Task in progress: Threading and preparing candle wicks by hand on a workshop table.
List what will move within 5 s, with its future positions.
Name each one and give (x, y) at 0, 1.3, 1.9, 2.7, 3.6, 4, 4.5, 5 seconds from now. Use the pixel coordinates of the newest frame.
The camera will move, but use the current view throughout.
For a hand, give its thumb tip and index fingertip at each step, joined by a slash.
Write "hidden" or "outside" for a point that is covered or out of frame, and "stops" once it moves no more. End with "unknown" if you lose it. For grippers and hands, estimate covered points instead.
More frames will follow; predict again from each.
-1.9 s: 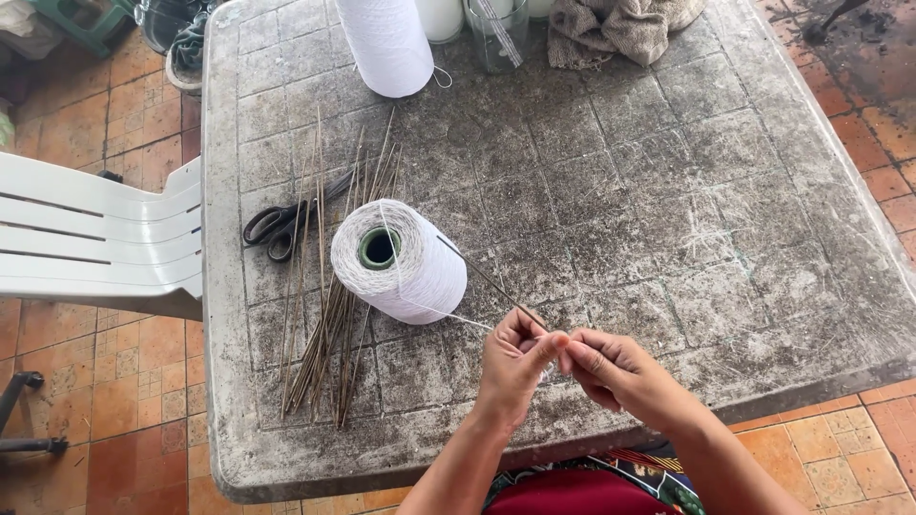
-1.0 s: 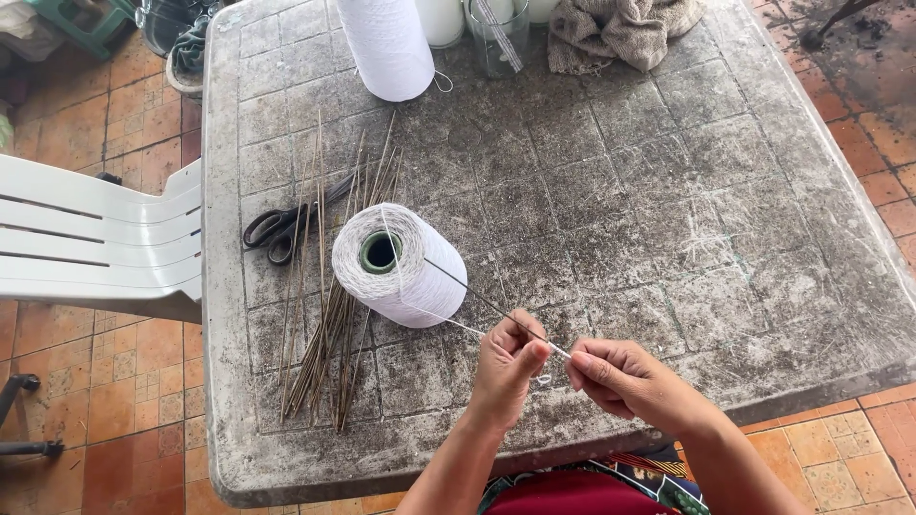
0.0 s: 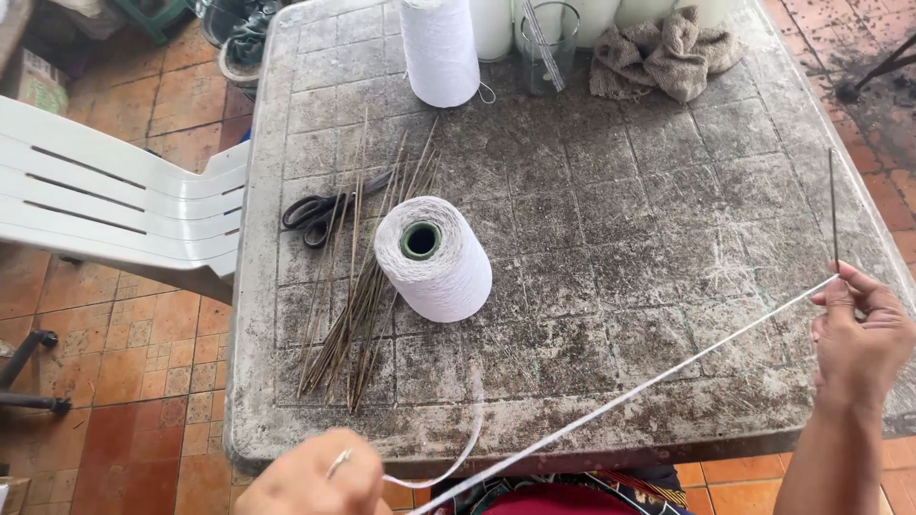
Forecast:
thin wooden wick stick: (839, 303) (779, 317) (645, 349) (589, 334) (603, 339) (594, 338) (599, 344) (662, 347)
white cotton wick string: (494, 469) (537, 482) (579, 437) (576, 435) (580, 435) (579, 436) (585, 432) (589, 431)
left hand: (434, 475)/(362, 500) outside (595, 347)/(611, 319) (576, 328)/(585, 314) (572, 319)/(583, 308) (573, 320)/(584, 312) (567, 313)/(579, 307) (569, 322)/(573, 318)
right hand: (826, 280)/(829, 267) (735, 277)/(739, 264) (617, 346)/(620, 325) (593, 328)/(581, 356) (594, 326)/(577, 350) (590, 328)/(579, 358) (589, 332)/(582, 336) (593, 327)/(600, 314)

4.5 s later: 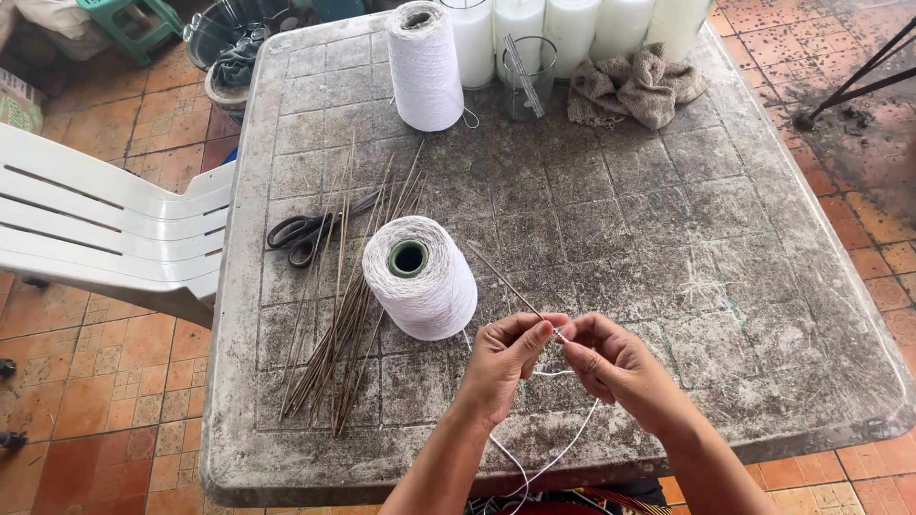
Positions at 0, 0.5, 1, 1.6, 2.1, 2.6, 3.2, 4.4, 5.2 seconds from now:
thin wooden wick stick: (580, 358) (639, 359) (582, 357) (591, 369) (592, 376) (591, 382) (596, 377) (598, 385) (607, 383)
left hand: (548, 328)/(559, 322) (551, 336)/(554, 332) (556, 336)/(562, 321) (562, 338)/(548, 338) (556, 354)/(546, 329) (557, 349)/(544, 338) (553, 346)/(562, 336) (552, 345)/(556, 333) (556, 345)/(540, 343)
right hand: (570, 346)/(563, 350) (574, 341)/(580, 328) (575, 344)/(561, 365) (575, 346)/(564, 369) (576, 357)/(564, 383) (573, 364)/(564, 391) (575, 360)/(573, 392) (565, 359)/(562, 379) (565, 360)/(564, 381)

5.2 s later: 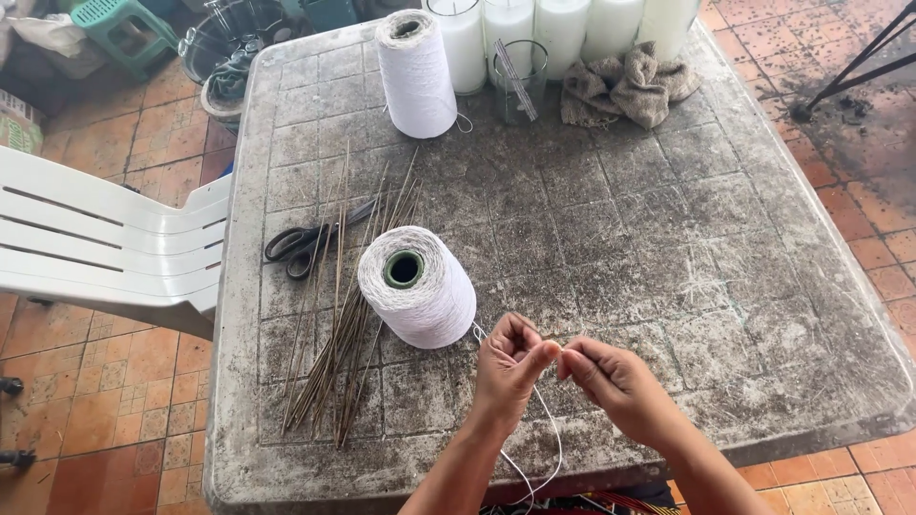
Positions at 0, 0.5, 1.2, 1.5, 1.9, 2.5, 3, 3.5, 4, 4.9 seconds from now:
thin wooden wick stick: (608, 381) (614, 386) (610, 394) (615, 396) (634, 397) (633, 395) (635, 395) (660, 382) (653, 404) (647, 416)
white cotton wick string: (557, 436) (551, 441) (532, 442) (523, 443) (519, 445) (526, 443) (527, 439) (527, 438) (525, 437) (534, 420)
left hand: (555, 344)/(540, 342) (553, 348)/(559, 337) (547, 358)/(532, 351) (553, 354)/(549, 351) (558, 355)/(557, 346) (560, 355)/(559, 346) (564, 352)/(551, 352) (560, 351)/(558, 351) (560, 350)/(563, 338) (561, 355)/(562, 343)
right hand: (566, 359)/(565, 380) (573, 362)/(571, 391) (575, 376)/(574, 405) (571, 378)/(567, 391) (577, 360)/(570, 376) (573, 360)/(564, 374) (567, 362)/(556, 374) (575, 361)/(573, 353) (572, 357)/(566, 364) (575, 367)/(569, 391)

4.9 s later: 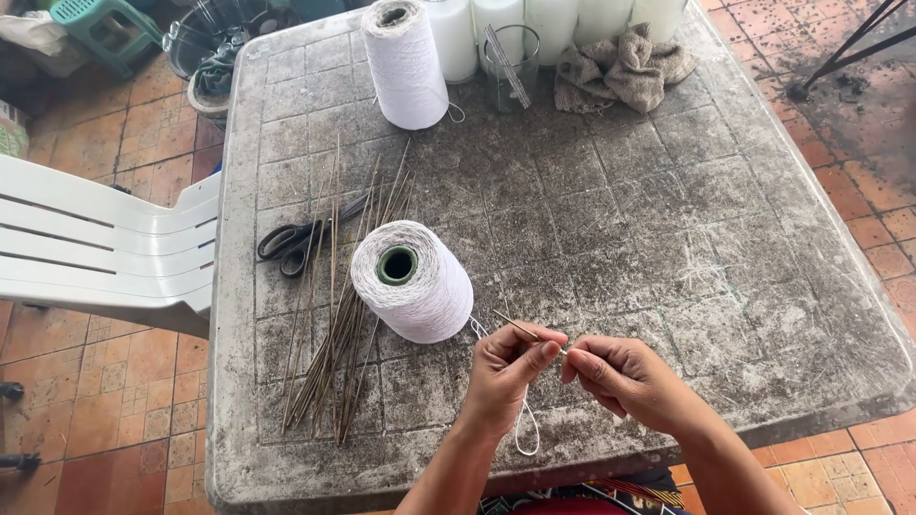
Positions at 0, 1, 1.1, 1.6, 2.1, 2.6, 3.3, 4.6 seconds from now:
thin wooden wick stick: (644, 408) (669, 410) (667, 396) (663, 412) (662, 407) (678, 410) (672, 403) (687, 430)
white cotton wick string: (531, 415) (538, 397) (539, 392) (535, 382) (485, 331) stops
left hand: (556, 348)/(557, 336) (559, 345)/(556, 341) (564, 347)/(553, 347) (559, 355)/(563, 337) (560, 360)/(563, 350) (560, 361)/(561, 354) (554, 359)/(555, 347) (561, 365)/(565, 350)

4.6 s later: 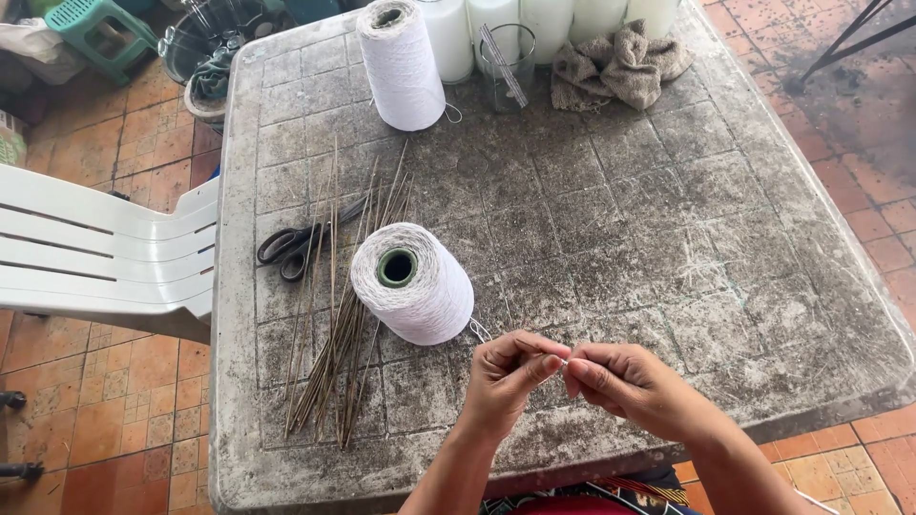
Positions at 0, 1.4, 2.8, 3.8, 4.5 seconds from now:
thin wooden wick stick: (684, 428) (776, 335) (766, 334) (778, 343) (781, 337)
white cotton wick string: (482, 333) (515, 333) (490, 338) (517, 326) (511, 307)
left hand: (558, 365)/(562, 350) (593, 366)/(587, 374) (582, 368)/(577, 378) (591, 381)/(593, 388) (587, 361)/(587, 372)
right hand: (575, 366)/(574, 398) (613, 336)/(610, 328) (598, 349)/(603, 354) (612, 365)/(613, 370) (614, 366)/(607, 369)

